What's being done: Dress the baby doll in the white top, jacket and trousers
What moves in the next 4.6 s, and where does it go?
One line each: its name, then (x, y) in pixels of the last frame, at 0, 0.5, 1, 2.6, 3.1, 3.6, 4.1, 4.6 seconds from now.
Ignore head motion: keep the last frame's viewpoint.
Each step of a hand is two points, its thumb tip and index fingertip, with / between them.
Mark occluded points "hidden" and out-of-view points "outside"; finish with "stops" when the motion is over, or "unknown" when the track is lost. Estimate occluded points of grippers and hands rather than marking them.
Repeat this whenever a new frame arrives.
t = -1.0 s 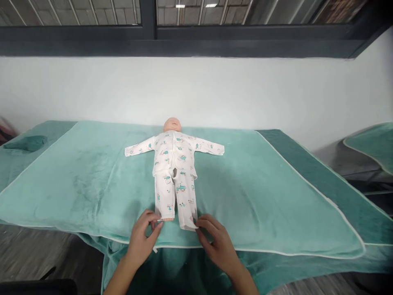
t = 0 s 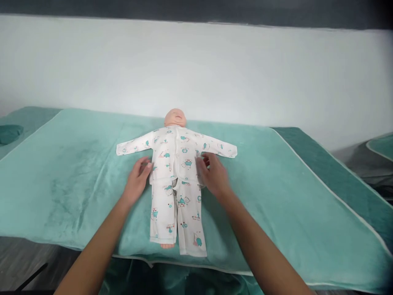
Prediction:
teal-print baby trousers: (177, 213) (176, 204) stops
white baby wrap top: hidden hidden hidden (172, 246) (313, 172) (254, 198) (263, 192) (263, 192)
left hand: (150, 166)/(151, 162) (157, 156)/(155, 148) (105, 245)/(107, 235) (148, 277)/(141, 235) (151, 239)/(156, 223) (146, 185)/(150, 183) (170, 130)/(175, 126) (171, 132)/(177, 129)
right hand: (198, 161)/(198, 163) (196, 157)/(189, 152) (200, 186)/(198, 175) unknown

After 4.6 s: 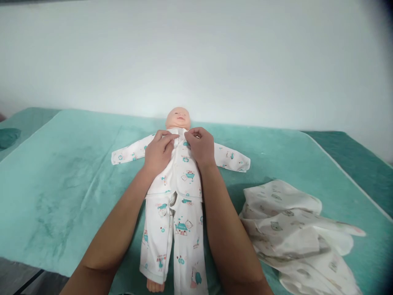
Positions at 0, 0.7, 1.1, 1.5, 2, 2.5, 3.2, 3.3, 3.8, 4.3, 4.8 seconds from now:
teal-print baby jacket: (177, 166) (175, 167) (175, 169) (176, 170) (174, 175) (175, 176) (143, 165) (142, 164) (145, 176) stops
left hand: (171, 141)/(178, 137) (174, 152)/(177, 151) (178, 155)/(175, 153) (174, 170)/(178, 167) (180, 171)/(172, 171) (183, 172)/(171, 169) (134, 153)/(137, 146) (127, 153)/(132, 144) (151, 145)/(155, 136) (141, 145)/(145, 138) (142, 143)/(144, 139)
right hand: (186, 134)/(187, 136) (184, 147)/(180, 145) (182, 148)/(178, 147) (180, 165)/(184, 167) (179, 165)/(180, 169) (183, 164)/(183, 167) (213, 154)/(214, 153) (212, 153)/(213, 149) (201, 149)/(192, 135) (202, 143)/(193, 133) (153, 147)/(155, 141)

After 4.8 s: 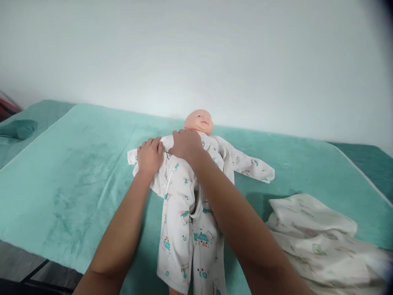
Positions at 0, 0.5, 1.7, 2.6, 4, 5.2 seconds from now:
baby doll: (193, 168) (203, 167) (193, 171) (188, 171) (190, 180) (190, 180)
teal-print baby jacket: (158, 176) (169, 171) (232, 186) (236, 178) (236, 193) (236, 193)
teal-print baby trousers: (189, 221) (189, 221) (189, 221) (189, 221) (186, 222) (185, 229)
left hand: (160, 144)/(161, 139) (156, 144)/(159, 140) (162, 149)/(159, 138) (221, 149)/(226, 141) (187, 156)/(183, 153) (164, 182)/(159, 182)
right hand: (171, 149)/(173, 142) (195, 137)/(192, 130) (236, 157)/(227, 145) (250, 153)/(247, 143) (195, 161)/(201, 158) (208, 197)/(214, 201)

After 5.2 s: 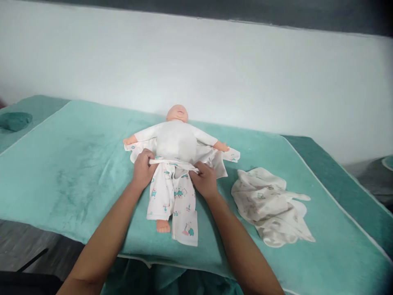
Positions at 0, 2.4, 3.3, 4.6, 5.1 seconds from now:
baby doll: (176, 150) (176, 150) (176, 150) (175, 152) (159, 140)
teal-print baby trousers: (174, 197) outside (175, 255) (136, 218) (136, 218)

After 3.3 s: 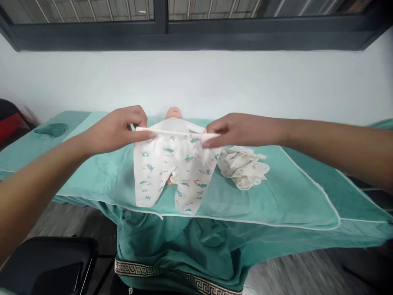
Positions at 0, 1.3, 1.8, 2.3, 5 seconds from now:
baby doll: (174, 125) (175, 137) (166, 132) (133, 131) (131, 129)
teal-print baby jacket: (196, 129) (196, 129) (196, 129) (196, 129) (58, 258)
teal-print baby trousers: (175, 166) (151, 184) (151, 184) (151, 184) hidden
left hand: (154, 135)/(137, 137) (168, 147)/(163, 144) (160, 129)/(161, 130) (125, 135)/(121, 129) (104, 238)/(90, 228)
right hand: (200, 139)/(221, 138) (183, 121)/(188, 116) (165, 112)/(170, 111) (143, 116)/(146, 116) (215, 202)/(205, 205)

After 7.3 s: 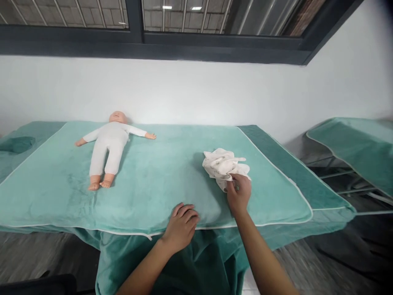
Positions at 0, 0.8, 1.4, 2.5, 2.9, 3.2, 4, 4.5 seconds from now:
white baby wrap top: (225, 167) (252, 122) (183, 102) (150, 171) (165, 165) (168, 164) (169, 160) (170, 157)
left hand: (196, 226)/(201, 222) (192, 198)/(193, 189) (181, 150)/(173, 131) (130, 144)/(133, 141) (128, 149)/(128, 150) (126, 135)/(125, 139) (159, 150)/(158, 145) (162, 148)/(160, 141)
right hand: (231, 179)/(231, 175) (294, 68)/(288, 62) (203, 36)/(189, 34) (181, 152)/(177, 154) (202, 141)/(198, 142) (202, 134)/(202, 137) (175, 150)/(177, 144) (171, 148)/(175, 143)

